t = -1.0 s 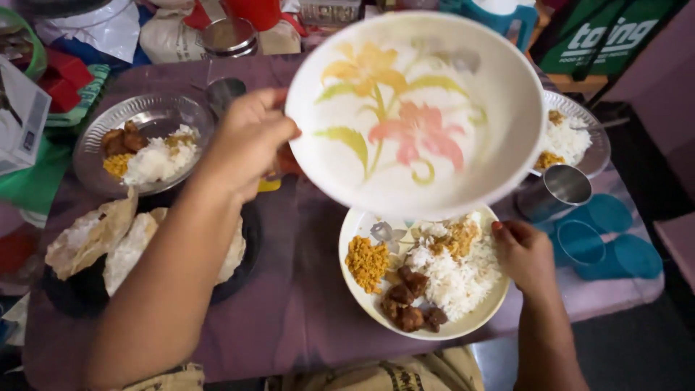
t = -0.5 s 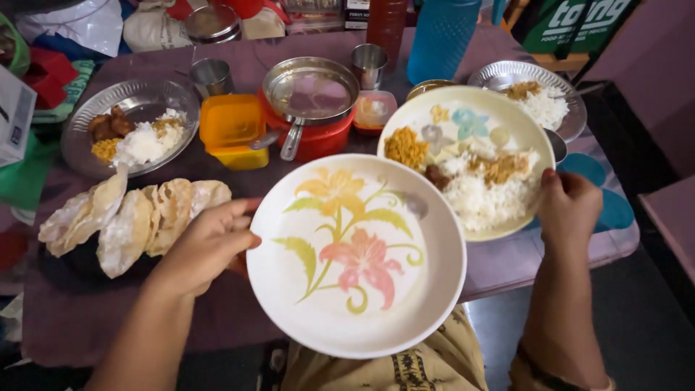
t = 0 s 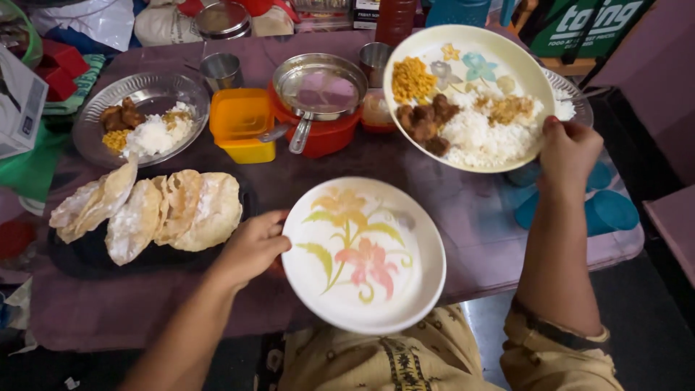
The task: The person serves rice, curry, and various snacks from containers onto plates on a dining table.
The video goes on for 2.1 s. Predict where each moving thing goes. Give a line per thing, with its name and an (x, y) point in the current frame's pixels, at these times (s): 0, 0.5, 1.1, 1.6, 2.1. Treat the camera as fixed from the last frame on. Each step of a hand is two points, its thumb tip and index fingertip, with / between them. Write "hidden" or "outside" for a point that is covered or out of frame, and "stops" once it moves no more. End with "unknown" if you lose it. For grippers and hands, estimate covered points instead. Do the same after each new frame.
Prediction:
empty white floral plate: (364, 255) (391, 208) (383, 195) (379, 184) (382, 186)
cream plate with rice and curry: (469, 99) (352, 23) (301, 31) (304, 61) (303, 65)
left hand: (289, 242)/(300, 215) (328, 202)/(327, 187) (334, 187)/(333, 185) (334, 184)/(330, 177) (335, 184)/(331, 179)
right hand: (549, 118)/(545, 121) (429, 33)/(424, 38) (350, 35)/(353, 33) (345, 58)/(347, 58) (344, 60)/(346, 63)

